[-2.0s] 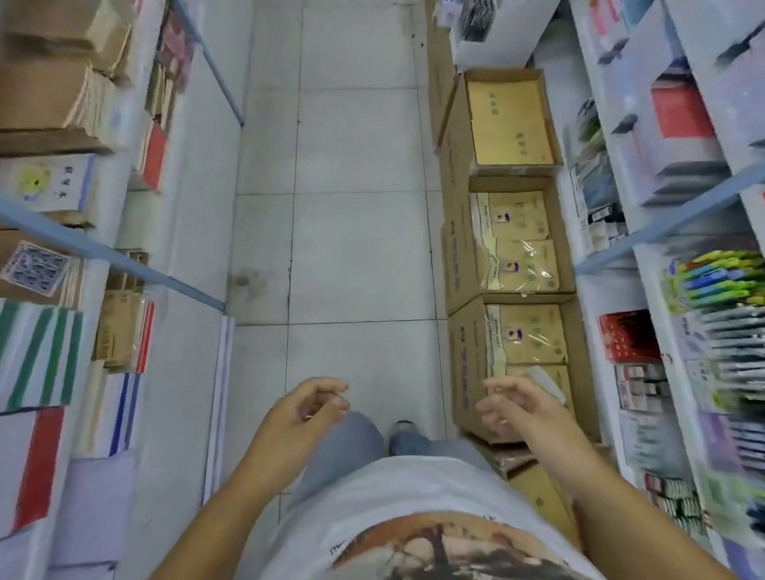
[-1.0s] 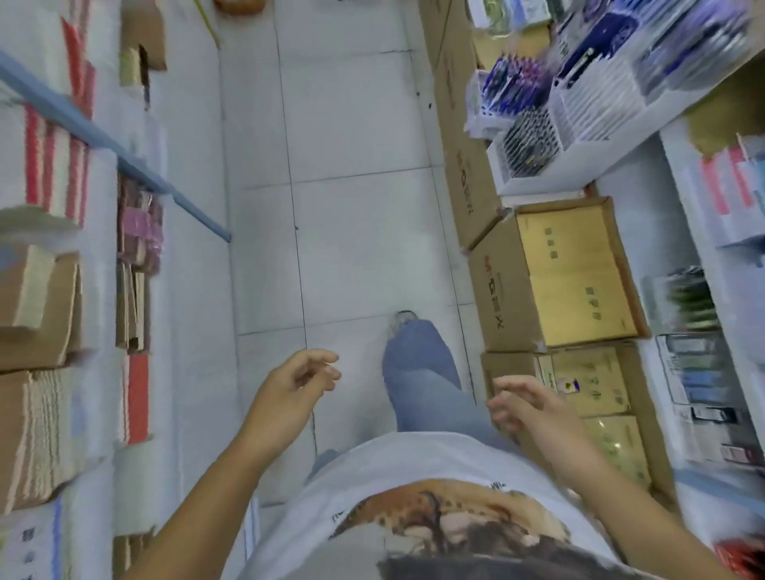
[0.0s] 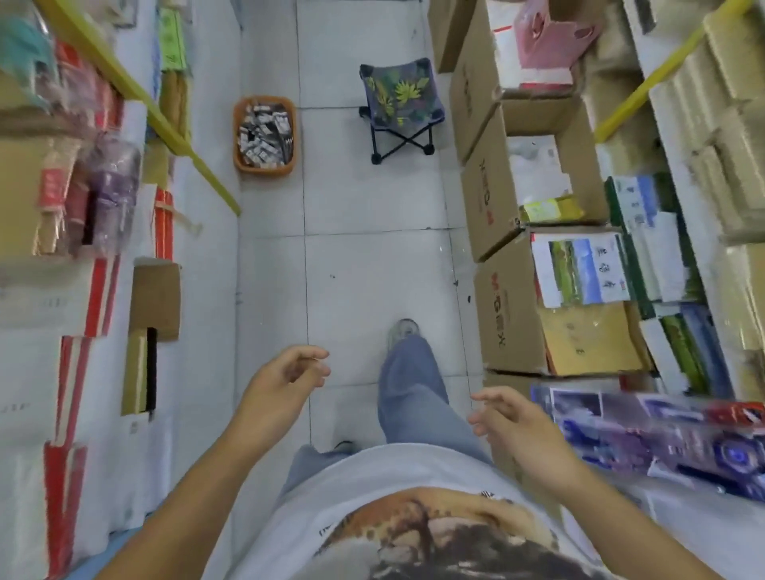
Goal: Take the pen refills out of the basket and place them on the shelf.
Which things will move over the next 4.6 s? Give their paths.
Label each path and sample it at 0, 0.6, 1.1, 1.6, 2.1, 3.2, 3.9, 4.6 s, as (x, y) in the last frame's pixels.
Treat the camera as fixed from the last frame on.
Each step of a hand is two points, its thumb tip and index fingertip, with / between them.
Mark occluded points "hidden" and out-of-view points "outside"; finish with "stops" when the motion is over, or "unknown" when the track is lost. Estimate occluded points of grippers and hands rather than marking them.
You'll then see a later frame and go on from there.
bunch of clear refill cases: hidden hidden hidden hidden hidden (287, 151) (286, 154) (239, 109)
clear refill case: hidden hidden hidden hidden hidden (281, 128) (278, 123) (244, 78)
left hand: (317, 367)/(326, 358) (273, 137)/(279, 129) outside outside outside (293, 146)/(280, 149) (291, 151)/(282, 153) (238, 104)/(238, 105)
right hand: (482, 415)/(471, 402) (404, 83)/(393, 79) outside outside outside (286, 128)/(274, 128) (282, 125)/(273, 124) (245, 83)/(235, 86)

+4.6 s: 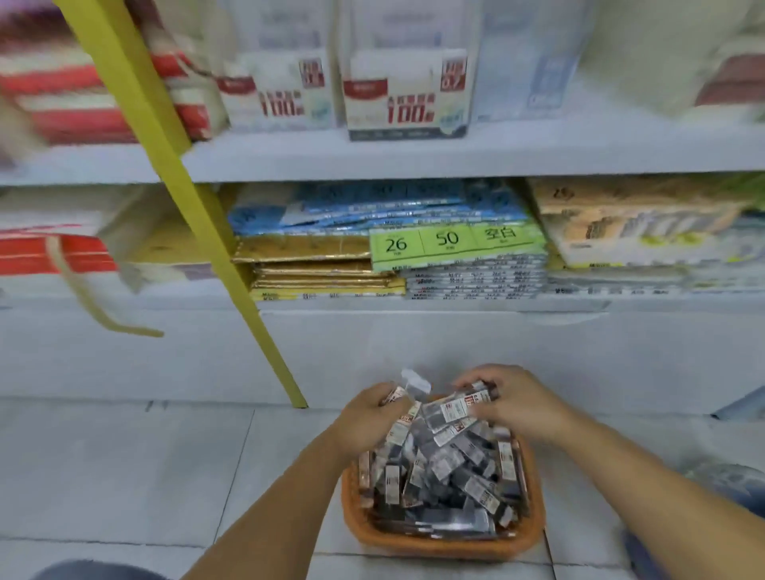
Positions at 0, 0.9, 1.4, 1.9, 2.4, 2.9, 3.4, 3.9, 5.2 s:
bunch of clear refill cases: (404, 397) (335, 210) (200, 108) (183, 104) (177, 79) (182, 97) (169, 97) (173, 86) (170, 87)
clear refill case: (460, 407) (378, 136) outside (236, 12) outside outside hidden hidden hidden
clear refill case: hidden hidden hidden (184, 90) (204, 55) outside (242, 24) outside hidden
clear refill case: hidden hidden hidden hidden hidden hidden hidden (210, 60) (242, 10)
left hand: (413, 394)/(419, 396) (383, 232)/(364, 171) (239, 96)/(214, 76) (222, 99)/(205, 84) (248, 78)/(216, 52) (194, 76)/(199, 70) (189, 78)/(187, 70) (195, 56)/(201, 58) (191, 74)/(206, 72)
right hand: (468, 412)/(450, 387) (390, 140)/(399, 94) outside outside (181, 22)/outside outside (229, 3)/outside outside outside

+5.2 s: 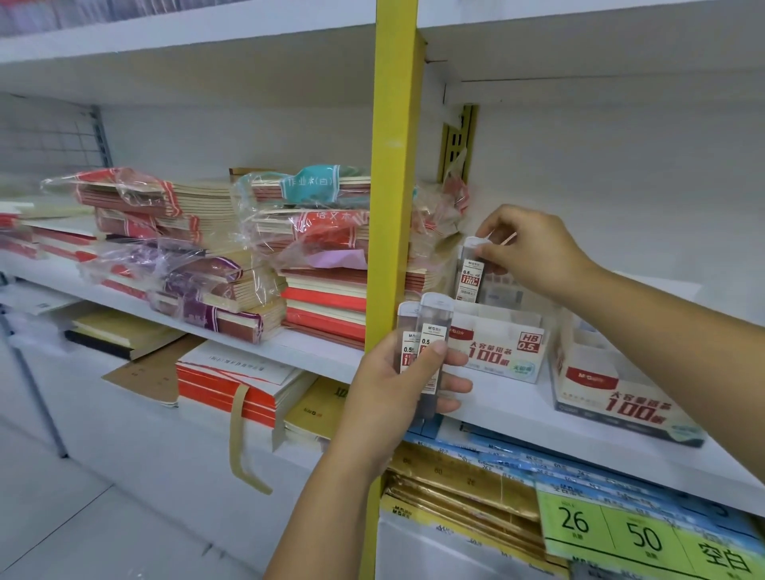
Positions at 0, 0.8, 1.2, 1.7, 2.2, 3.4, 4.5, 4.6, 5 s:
bunch of clear refill cases: (422, 344) (420, 347) (432, 341) (428, 340) (454, 332) (500, 286) stops
clear refill case: (432, 341) (500, 252) (476, 264) (470, 275) stops
left hand: (441, 337)/(449, 332) (431, 339)/(448, 337) (437, 338)/(453, 328) (434, 341)/(446, 333) (459, 328)/(476, 316) (492, 361)/(493, 308) outside outside outside
right hand: (473, 246)/(476, 238) (523, 213)/(532, 207) (481, 236)/(483, 230) (475, 250)/(472, 238) (459, 292)/(446, 283) (515, 247)/(507, 230) outside outside outside

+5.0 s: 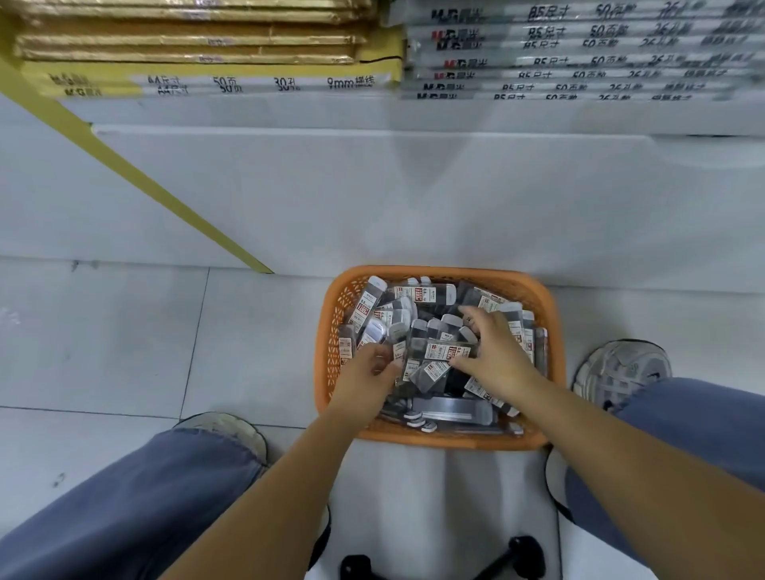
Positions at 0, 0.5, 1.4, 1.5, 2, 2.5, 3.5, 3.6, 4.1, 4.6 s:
bunch of clear refill cases: (398, 362) (406, 364) (387, 328) (387, 306) (372, 144) hidden hidden hidden hidden hidden
clear refill case: (445, 350) (436, 357) (454, 329) (455, 309) (546, 62) hidden hidden hidden hidden hidden
left hand: (399, 357)/(393, 354) (417, 382)/(412, 361) (389, 346)/(392, 321) (389, 326)/(394, 296) (439, 216)/(443, 86) unknown
right hand: (449, 359)/(455, 308) (442, 369)/(448, 337) (462, 354)/(469, 318) (460, 338)/(471, 295) (570, 184)/(569, 58) unknown

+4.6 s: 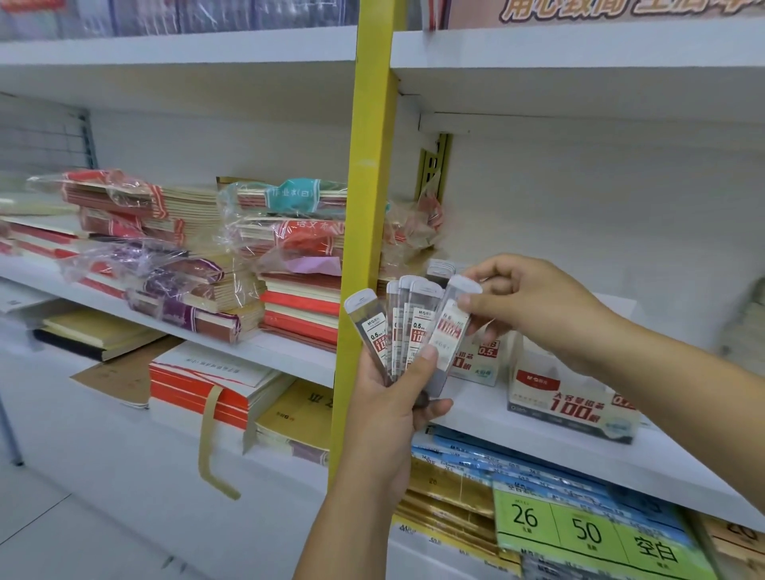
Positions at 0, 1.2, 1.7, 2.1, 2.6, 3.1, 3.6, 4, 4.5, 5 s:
bunch of clear refill cases: (397, 331) (380, 341) (398, 342) (392, 342) (387, 342) (403, 344) (407, 351) (406, 351) (408, 352) (416, 352)
clear refill case: (449, 329) (464, 285) (464, 285) (464, 285) hidden hidden hidden hidden hidden hidden
clear refill case: hidden (402, 344) (443, 346) (476, 267) (463, 294) stops
clear refill case: hidden hidden hidden (410, 337) (402, 335) (450, 344) (522, 261) (493, 292) stops
clear refill case: hidden hidden hidden hidden hidden hidden (422, 352) (421, 352) (425, 353) (453, 360)
left hand: (435, 352)/(416, 321) (404, 358)/(390, 330) (423, 354)/(422, 339) (403, 347)/(408, 336) (399, 348)/(402, 334) (430, 352)/(432, 337) (417, 352)/(427, 343) (415, 355)/(426, 343) (419, 356)/(428, 342) (437, 358)/(453, 345)
right hand: (456, 298)/(455, 284) (466, 264)/(464, 255) (442, 322)/(452, 296) (471, 253)/(486, 233) (458, 273)/(464, 264) (440, 313)/(437, 297) (523, 235)/(534, 223) (490, 263)/(497, 253) (496, 265)/(495, 252) (463, 333)/(460, 307)

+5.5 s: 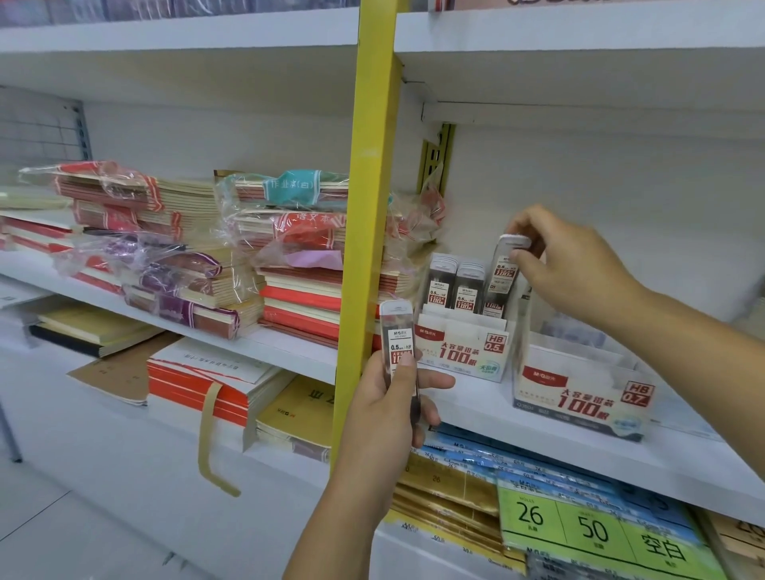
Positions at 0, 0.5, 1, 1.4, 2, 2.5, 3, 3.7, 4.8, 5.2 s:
bunch of clear refill cases: (399, 347) (407, 349) (443, 349) (525, 246) (500, 289) (505, 297) hidden hidden hidden hidden
clear refill case: (504, 274) (497, 296) (497, 299) (498, 302) hidden hidden hidden hidden hidden hidden
left hand: (408, 350)/(427, 343) (413, 351)/(430, 350) (449, 349)/(466, 351) (458, 340)/(447, 307) (478, 358)/(460, 303) (485, 373)/(474, 324) outside outside outside outside
right hand: (510, 252)/(506, 238) (497, 265)/(500, 260) (464, 311)/(450, 284) (540, 210)/(542, 203) (503, 263)/(504, 256) (552, 258)/(529, 250) outside outside outside outside

